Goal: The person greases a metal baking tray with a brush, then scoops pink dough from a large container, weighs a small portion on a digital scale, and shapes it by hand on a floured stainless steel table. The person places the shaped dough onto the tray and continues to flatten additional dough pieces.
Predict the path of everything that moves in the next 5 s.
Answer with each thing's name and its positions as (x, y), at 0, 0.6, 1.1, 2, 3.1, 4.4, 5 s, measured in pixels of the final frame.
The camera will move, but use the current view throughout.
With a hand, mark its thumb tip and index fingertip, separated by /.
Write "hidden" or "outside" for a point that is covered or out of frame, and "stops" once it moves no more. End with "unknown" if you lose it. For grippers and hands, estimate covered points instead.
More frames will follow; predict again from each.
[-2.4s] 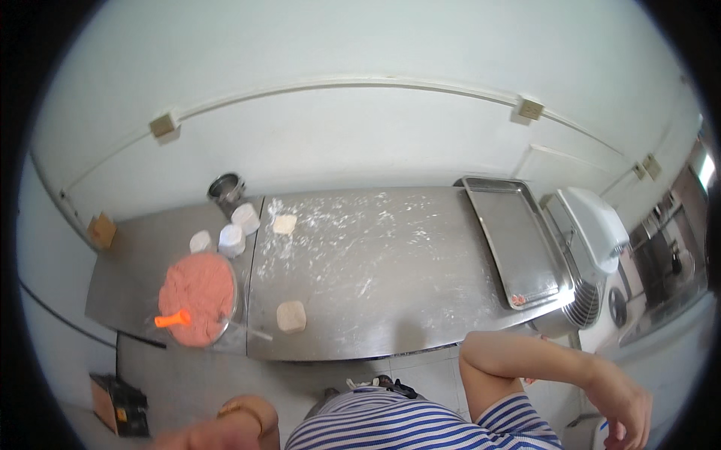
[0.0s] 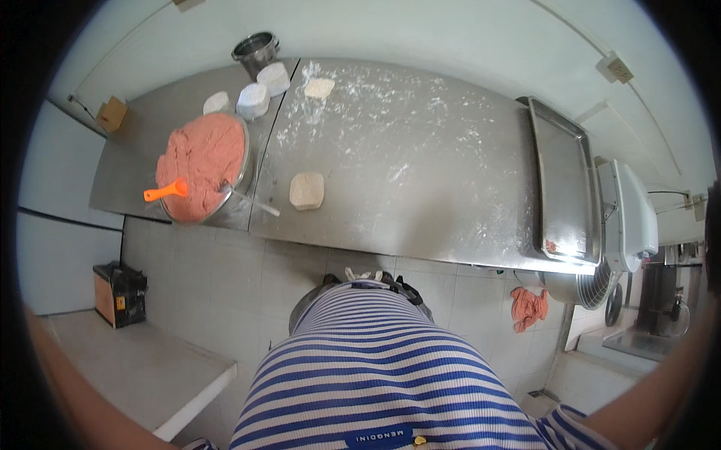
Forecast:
stack of dough wrappers: (306, 190) (306, 190) (306, 190) (315, 192) (316, 196) (320, 184) (307, 201)
left hand: (259, 410)/(302, 367) (230, 409)/(278, 350) outside/(216, 401) (297, 199)/(291, 203) (302, 192)/(316, 191) (296, 176)/(322, 173) (297, 194)/(309, 192)

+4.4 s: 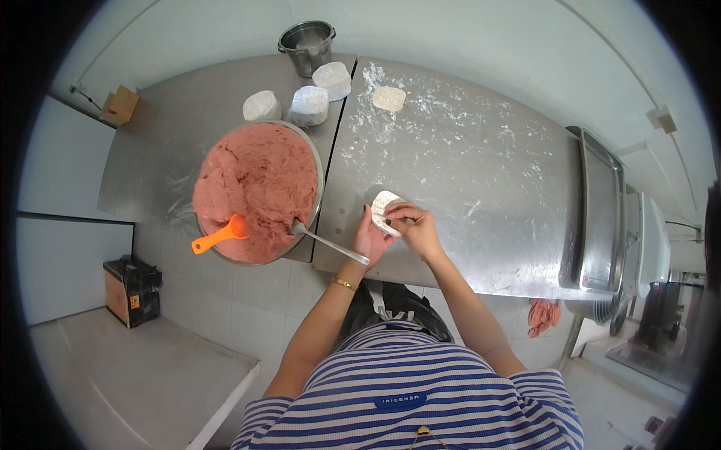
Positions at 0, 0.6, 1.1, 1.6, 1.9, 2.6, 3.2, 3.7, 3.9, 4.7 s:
stack of dough wrappers: (385, 213) (370, 230) stops
single dough wrapper: (389, 99) (389, 99) (389, 99) (389, 99) (389, 99) (429, 129) stops
single dough wrapper: hidden (434, 106) (429, 107) (424, 108) (407, 88) (435, 127) (455, 135) (462, 133) (460, 133) (456, 130)
left hand: (364, 205)/(389, 201) (363, 224)/(370, 217) stops
right hand: (390, 223)/(388, 217) (446, 106)/(442, 103) (400, 123)/(397, 108) (430, 113)/(437, 109) (407, 87)/(409, 82) (438, 133)/(436, 126) (467, 134)/(465, 128) (431, 144)/(432, 131) (428, 138)/(430, 127) (437, 136)/(444, 124)

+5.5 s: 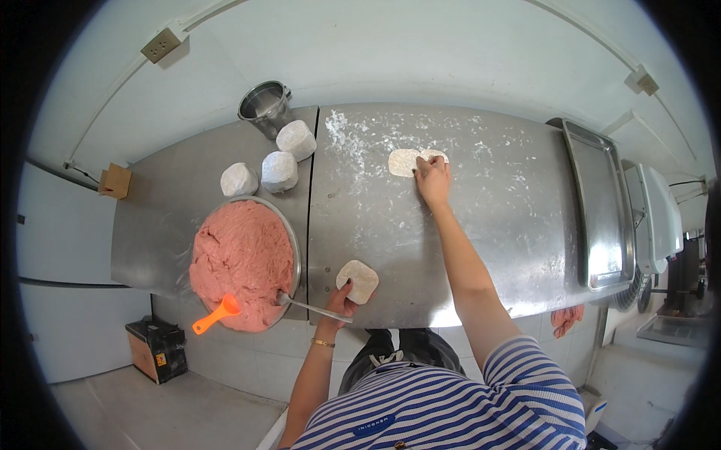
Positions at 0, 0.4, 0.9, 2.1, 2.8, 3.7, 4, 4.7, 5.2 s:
stack of dough wrappers: (358, 281) (358, 281) (358, 277) (391, 284) (403, 296) (414, 278) (408, 257) (420, 257) (427, 258)
single dough wrapper: hidden hidden hidden (425, 268) (452, 160) (460, 163) stops
right hand: (417, 173)/(418, 158) (430, 174)/(427, 162) (436, 175)/(431, 163) (441, 259)/(430, 253) (458, 171)/(456, 156) (456, 182)/(453, 170) (417, 270)/(411, 259) (431, 263)/(429, 259) (437, 252)/(432, 248)

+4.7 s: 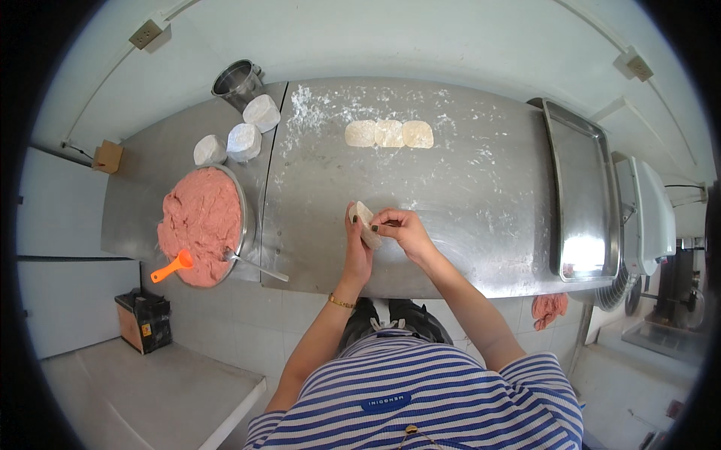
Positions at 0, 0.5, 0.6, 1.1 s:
single dough wrapper: hidden (379, 222) (384, 216) (447, 135)
left hand: (353, 219)/(356, 204) (359, 218)/(365, 203) (358, 218)/(369, 203) (346, 228)/(366, 218)
right hand: (375, 230)/(373, 226) (387, 221)/(382, 217) (398, 209)/(391, 203) (463, 129)/(466, 124)

